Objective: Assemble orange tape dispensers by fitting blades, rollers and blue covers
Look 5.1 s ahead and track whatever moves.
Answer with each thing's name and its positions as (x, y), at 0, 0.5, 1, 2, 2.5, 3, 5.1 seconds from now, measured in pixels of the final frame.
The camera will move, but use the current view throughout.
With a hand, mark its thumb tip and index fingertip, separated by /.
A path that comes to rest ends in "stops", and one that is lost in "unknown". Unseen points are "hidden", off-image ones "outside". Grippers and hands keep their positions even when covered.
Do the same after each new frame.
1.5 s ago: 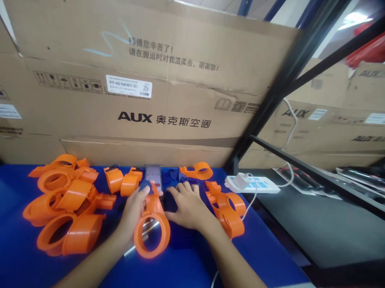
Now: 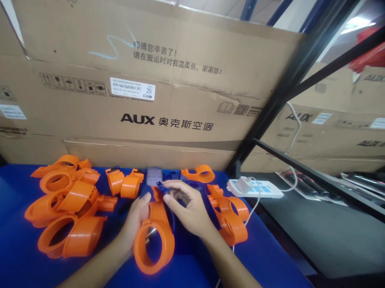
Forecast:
orange tape dispenser: (155, 236) (160, 214) (162, 212) (156, 184) (155, 184) (163, 210) (88, 252)
orange tape dispenser: (85, 232) (85, 232) (85, 232) (85, 232) (85, 232) (85, 232) (61, 229)
blue plastic cover: (166, 192) (166, 192) (167, 191) (159, 197) (158, 196) (161, 191) hidden
left hand: (153, 190)/(161, 187) (147, 187)/(150, 180) (147, 186)/(148, 181) (149, 191)/(138, 177) (147, 190)/(139, 178) (140, 192)/(148, 186) (65, 242)/(52, 227)
right hand: (165, 195)/(163, 184) (164, 197)/(158, 180) (164, 196)/(159, 181) (166, 201)/(164, 183) (166, 201)/(162, 183) (166, 194)/(156, 187) (101, 233)/(102, 237)

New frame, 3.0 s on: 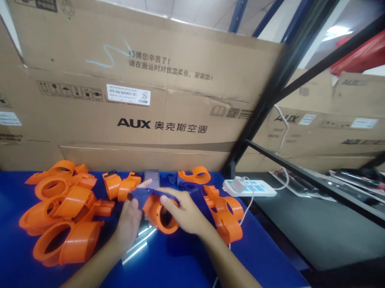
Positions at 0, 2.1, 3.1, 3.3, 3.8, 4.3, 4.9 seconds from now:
orange tape dispenser: (160, 211) (86, 256) (77, 235) stops
orange tape dispenser: (82, 238) (58, 235) (126, 211) (140, 206) (162, 209) (127, 209) (121, 223)
left hand: (137, 194)/(145, 189) (62, 248)/(48, 233) unknown
right hand: (162, 196)/(153, 189) (99, 237)/(100, 241) (140, 207)/(131, 204) (173, 187)/(163, 183) (169, 175)/(166, 173) (158, 221)/(157, 223) (158, 227)/(157, 231)

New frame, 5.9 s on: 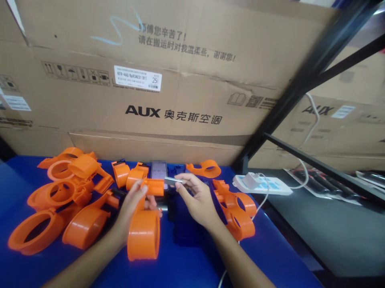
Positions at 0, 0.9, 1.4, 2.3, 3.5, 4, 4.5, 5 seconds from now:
orange tape dispenser: (144, 224) (149, 227) (150, 222) (145, 219) (158, 232) (156, 230) (150, 225) (150, 227)
metal blade: (173, 180) (169, 184) (164, 177) (153, 177) hidden hidden hidden hidden
black roller: hidden hidden hidden hidden (165, 188) (161, 188) (157, 184) (158, 185)
left hand: (149, 185)/(149, 191) (155, 190)/(154, 184) (149, 185)/(148, 181) (149, 183)/(144, 195) (161, 195)/(158, 183) (158, 192)/(157, 183) (153, 188)/(151, 192) (154, 189)/(153, 190)
right hand: (176, 183)/(175, 178) (174, 187)/(171, 185) (179, 182)/(174, 180) (174, 218)/(169, 199) (171, 190)/(171, 188) (172, 192)/(166, 189) (176, 194)/(174, 183) (173, 199)/(170, 192)

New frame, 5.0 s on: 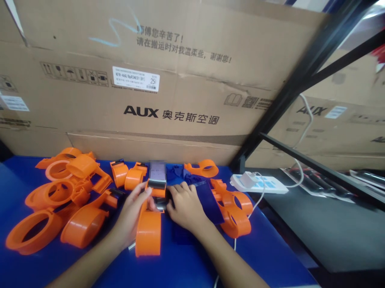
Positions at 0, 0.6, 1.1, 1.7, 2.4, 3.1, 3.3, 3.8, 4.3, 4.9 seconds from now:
orange tape dispenser: (148, 225) (146, 224) (150, 229) (151, 229) (153, 231) (154, 233) (153, 234) (150, 247) (152, 245) (149, 231)
black roller: (156, 184) (154, 183) (153, 186) (150, 185) (148, 185) (148, 186) (149, 187) (159, 196) hidden hidden
small blue end cap: hidden hidden (168, 189) (160, 187) (160, 186) (160, 186) (160, 186) (168, 205) (163, 202) (153, 188)
left hand: (152, 187)/(152, 189) (149, 186)/(148, 192) (153, 189)/(152, 188) (154, 190)/(153, 188) (154, 190)/(155, 190) (154, 192)/(155, 192) (155, 192)/(155, 190) (165, 208)/(158, 184) (164, 201)/(167, 190) (152, 190)/(165, 197)
right hand: (171, 198)/(169, 191) (178, 185)/(171, 179) (171, 189)/(165, 180) (166, 195)/(159, 183) (168, 196)/(159, 182) (168, 198)/(160, 185) (167, 198)/(159, 186) (169, 193)/(163, 177) (163, 191)/(165, 186) (179, 179)/(175, 179)

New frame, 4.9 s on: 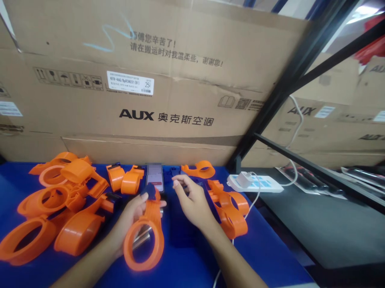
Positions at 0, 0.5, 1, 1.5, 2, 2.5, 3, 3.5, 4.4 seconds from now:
orange tape dispenser: (146, 235) (148, 231) (149, 232) (155, 239) (145, 228) (153, 220) (155, 218) (156, 216) (141, 191)
small blue end cap: (149, 191) (138, 189) (139, 189) (137, 188) (135, 187) (137, 191) (139, 192) (139, 193) hidden
blue plastic cover: hidden hidden (179, 203) (176, 200) (156, 198) (161, 195) (163, 193) (163, 194) (160, 197)
left hand: (149, 193)/(162, 200) (143, 188)/(155, 190) (144, 190)/(157, 191) (150, 195)/(161, 193) (142, 186)/(153, 185) (144, 190)/(142, 180) (144, 190)/(138, 179) (144, 191)/(137, 180) (143, 196)/(138, 177)
right hand: (175, 181)/(172, 181) (185, 197)/(181, 192) (186, 191)/(182, 188) (176, 182)/(180, 187) (155, 205)/(153, 193) (159, 202)/(155, 189) (162, 197)/(157, 186) (160, 200)/(155, 187) (159, 208)/(161, 182)

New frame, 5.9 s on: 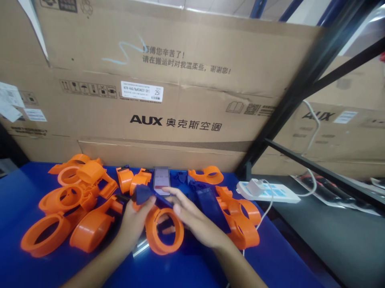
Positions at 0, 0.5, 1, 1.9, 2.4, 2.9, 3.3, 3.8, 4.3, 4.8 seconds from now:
orange tape dispenser: (162, 226) (170, 192) (172, 190) (109, 174) (106, 177) (102, 181) (104, 181) (106, 181) stops
orange tape dispenser: (92, 173) (92, 173) (81, 164) (62, 149) (65, 152) (78, 153) (118, 178) (175, 195) (185, 198) (154, 185)
blue plastic cover: (163, 199) (160, 184) (161, 177) hidden hidden hidden hidden hidden hidden hidden
right hand: (172, 209)/(161, 190) (182, 191)/(174, 182) (187, 182)/(175, 180) (108, 162)/(105, 166) unknown

